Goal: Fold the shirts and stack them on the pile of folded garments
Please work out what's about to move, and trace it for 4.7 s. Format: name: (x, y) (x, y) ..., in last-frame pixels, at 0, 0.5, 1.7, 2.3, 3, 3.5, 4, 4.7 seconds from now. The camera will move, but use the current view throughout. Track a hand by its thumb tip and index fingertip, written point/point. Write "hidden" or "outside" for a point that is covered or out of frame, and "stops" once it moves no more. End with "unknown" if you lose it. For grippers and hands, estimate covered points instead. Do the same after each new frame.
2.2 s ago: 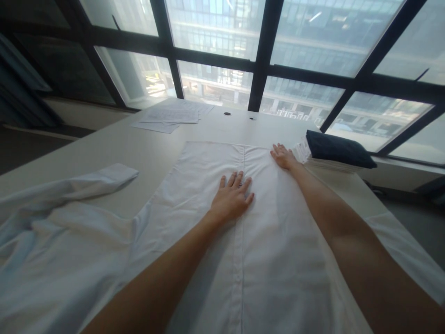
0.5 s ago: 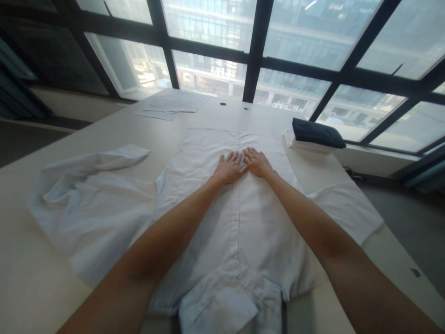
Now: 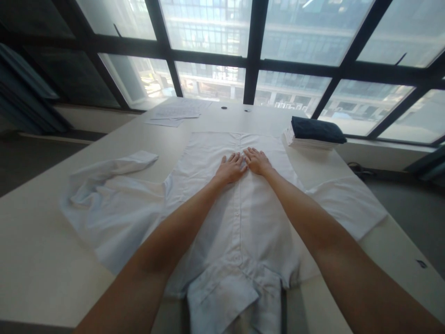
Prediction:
left hand: (248, 166)/(245, 156) (246, 166)/(245, 157) (246, 164)/(245, 157) (246, 164)/(245, 157) (283, 187)/(288, 179) (292, 200)/(298, 195) (317, 230)/(326, 201) (304, 211)/(308, 212)
right hand: (245, 157)/(243, 151) (256, 157)/(251, 153) (366, 184)/(365, 175) (340, 190)/(349, 183) (359, 187)/(358, 180) (342, 194)/(342, 201) (332, 189)/(327, 185) (341, 215)/(326, 195)

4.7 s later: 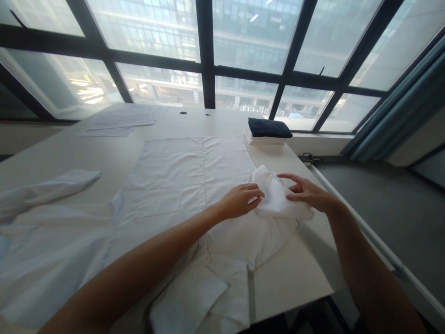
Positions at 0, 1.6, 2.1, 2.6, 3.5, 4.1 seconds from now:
left hand: (261, 200)/(265, 200) (172, 148)/(179, 146) (153, 138)/(147, 136) (176, 147)/(174, 137) (264, 226)/(262, 229) unknown
right hand: (286, 197)/(277, 183) (267, 172)/(261, 172) (260, 174)/(256, 176) (259, 177)/(255, 175) (260, 177)/(255, 175) (270, 172)/(263, 169)

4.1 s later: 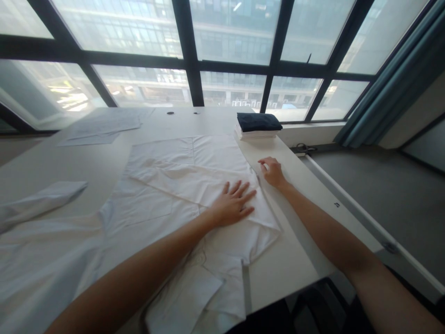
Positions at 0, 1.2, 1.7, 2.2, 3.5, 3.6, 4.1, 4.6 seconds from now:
right hand: (261, 166)/(255, 163) (251, 173)/(247, 172) (250, 172)/(247, 171) (249, 173)/(247, 171) (257, 168)/(253, 162) (252, 170)/(247, 166) (246, 181)/(237, 169) (259, 248)/(249, 216)

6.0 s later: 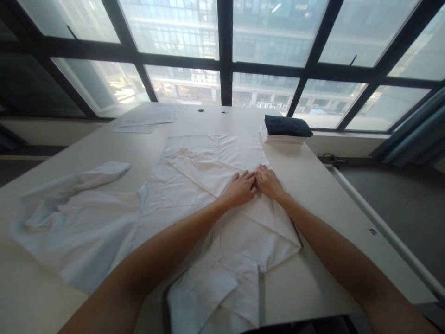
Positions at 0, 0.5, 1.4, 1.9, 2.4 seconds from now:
left hand: (256, 187)/(258, 175) (200, 158)/(196, 151) (197, 157)/(192, 151) stops
right hand: (256, 173)/(255, 168) (254, 177)/(256, 168) (262, 174)/(268, 167) (244, 185)/(240, 174) (243, 189)/(238, 177)

